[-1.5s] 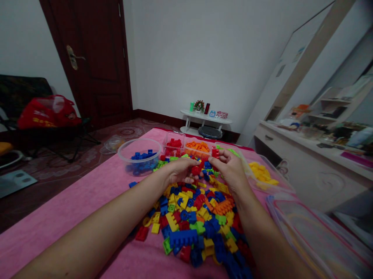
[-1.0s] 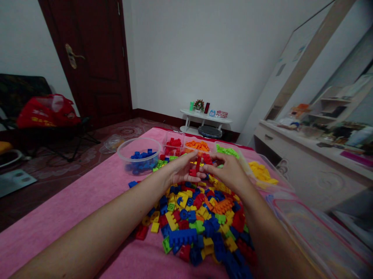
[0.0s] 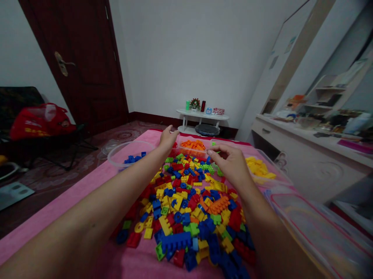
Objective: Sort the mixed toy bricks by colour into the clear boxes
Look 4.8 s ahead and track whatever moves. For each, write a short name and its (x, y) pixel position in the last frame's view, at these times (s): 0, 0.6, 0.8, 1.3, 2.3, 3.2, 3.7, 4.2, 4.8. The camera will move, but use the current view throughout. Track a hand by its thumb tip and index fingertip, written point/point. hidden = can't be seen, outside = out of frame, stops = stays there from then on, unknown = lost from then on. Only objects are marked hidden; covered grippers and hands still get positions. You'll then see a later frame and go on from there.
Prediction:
first handful of blue bricks: hidden hidden hidden hidden (195, 168) (187, 162) (185, 161) hidden hidden
left hand: (183, 133)/(182, 129) (189, 174)/(195, 172) (189, 176)/(196, 176) (182, 178)/(191, 175) (200, 168)/(197, 168) (203, 163)/(199, 165) (198, 156)/(198, 164) unknown
right hand: (209, 153)/(206, 154) (200, 183)/(196, 175) (201, 184)/(198, 176) (204, 184)/(202, 174) (207, 173)/(206, 167) (200, 170)/(202, 166) (202, 165)/(205, 159) (191, 178)/(184, 178) (198, 181)/(198, 180)

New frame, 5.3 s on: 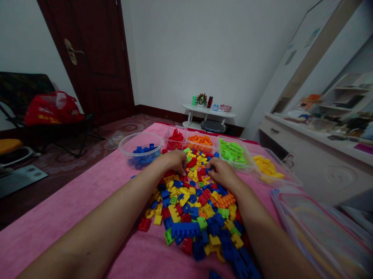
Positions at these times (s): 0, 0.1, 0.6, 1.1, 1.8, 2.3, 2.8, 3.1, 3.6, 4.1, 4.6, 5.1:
first handful of blue bricks: hidden hidden (193, 161) (185, 143) hidden hidden hidden hidden hidden hidden hidden hidden
second handful of red bricks: hidden hidden hidden hidden hidden hidden hidden (201, 159) (185, 130) hidden hidden hidden
long blue brick: hidden hidden hidden hidden hidden hidden hidden hidden hidden (137, 181) (137, 181) (148, 182)
left hand: (183, 176)/(184, 171) (183, 176)/(184, 171) (204, 154)/(201, 159) (193, 132)/(194, 138) (190, 152)/(191, 149) (192, 166)/(194, 165) (195, 157)/(196, 155) (197, 145)/(204, 152) (181, 121)/(187, 124) (176, 115)/(175, 115) (93, 191)/(108, 176) (144, 197)/(155, 175)
right hand: (211, 172)/(208, 170) (210, 172)/(207, 168) (211, 157)/(209, 150) (216, 148)/(212, 147) (216, 172)/(213, 170) (200, 182)/(199, 176) (212, 164)/(207, 166) (208, 153)/(203, 149) (217, 147)/(212, 149) (215, 149)/(211, 150) (207, 151)/(204, 152) (207, 153)/(203, 153)

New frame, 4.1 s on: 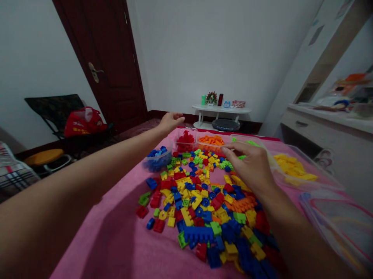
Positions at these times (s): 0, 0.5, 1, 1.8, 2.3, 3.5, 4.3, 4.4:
long blue brick: (152, 184) (152, 184) (160, 185) (153, 199) (161, 194) stops
left hand: (184, 118)/(183, 117) (114, 192)/(125, 179) (157, 199)/(166, 177) (151, 189)/(158, 180) (177, 181)/(180, 166) (194, 162)/(191, 161) (199, 162)/(198, 157) (202, 165)/(203, 161)
right hand: (226, 149)/(222, 151) (216, 153)/(214, 153) (216, 154)/(213, 155) (211, 158)/(207, 160) (207, 163)/(202, 165) stops

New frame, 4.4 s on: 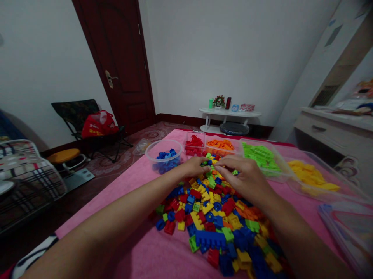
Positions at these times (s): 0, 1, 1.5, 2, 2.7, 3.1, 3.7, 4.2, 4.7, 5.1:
round clear tub of blue bricks: (164, 156) (164, 156) (165, 157) (168, 156) (173, 156) stops
handful of green bricks: hidden hidden hidden hidden hidden hidden (215, 172) (215, 173) (216, 172) (226, 157)
left hand: (211, 169)/(212, 165) (190, 175)/(194, 172) (156, 152)/(150, 143) unknown
right hand: (219, 167)/(214, 169) (216, 170)/(212, 172) (217, 169)/(213, 172) (218, 168)/(214, 171) (219, 183)/(211, 179) (223, 178)/(217, 174) (227, 178)/(224, 168) (237, 168)/(233, 163) (227, 182)/(227, 176) (225, 159)/(230, 161)

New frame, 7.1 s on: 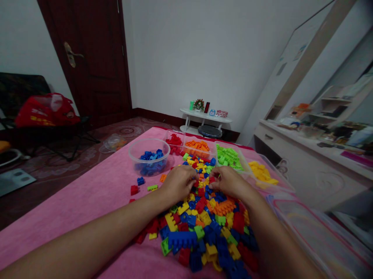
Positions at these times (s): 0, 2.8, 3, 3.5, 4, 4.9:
right hand: (212, 186)/(212, 183) (218, 155)/(214, 156) (216, 156)/(213, 158) (214, 157)/(212, 160) (207, 171)/(204, 172) (155, 221)/(150, 216)

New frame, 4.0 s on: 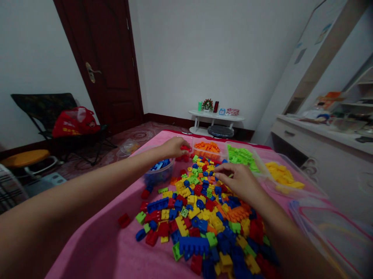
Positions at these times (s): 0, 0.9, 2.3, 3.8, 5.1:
second handful of blue bricks: hidden hidden (193, 166) (189, 171) (201, 188)
long blue studded brick: (194, 245) (194, 245) (194, 245) (193, 248) (208, 172)
long blue brick: (157, 205) (157, 205) (157, 205) (157, 205) (199, 178)
left hand: (186, 154)/(189, 154) (150, 201)/(159, 204) (195, 159)/(202, 163) (196, 161)/(198, 164) (201, 155)/(213, 178)
right hand: (217, 174)/(214, 174) (165, 225)/(160, 220) (199, 202)/(185, 202) (192, 258)/(192, 234) (204, 180)/(200, 173)

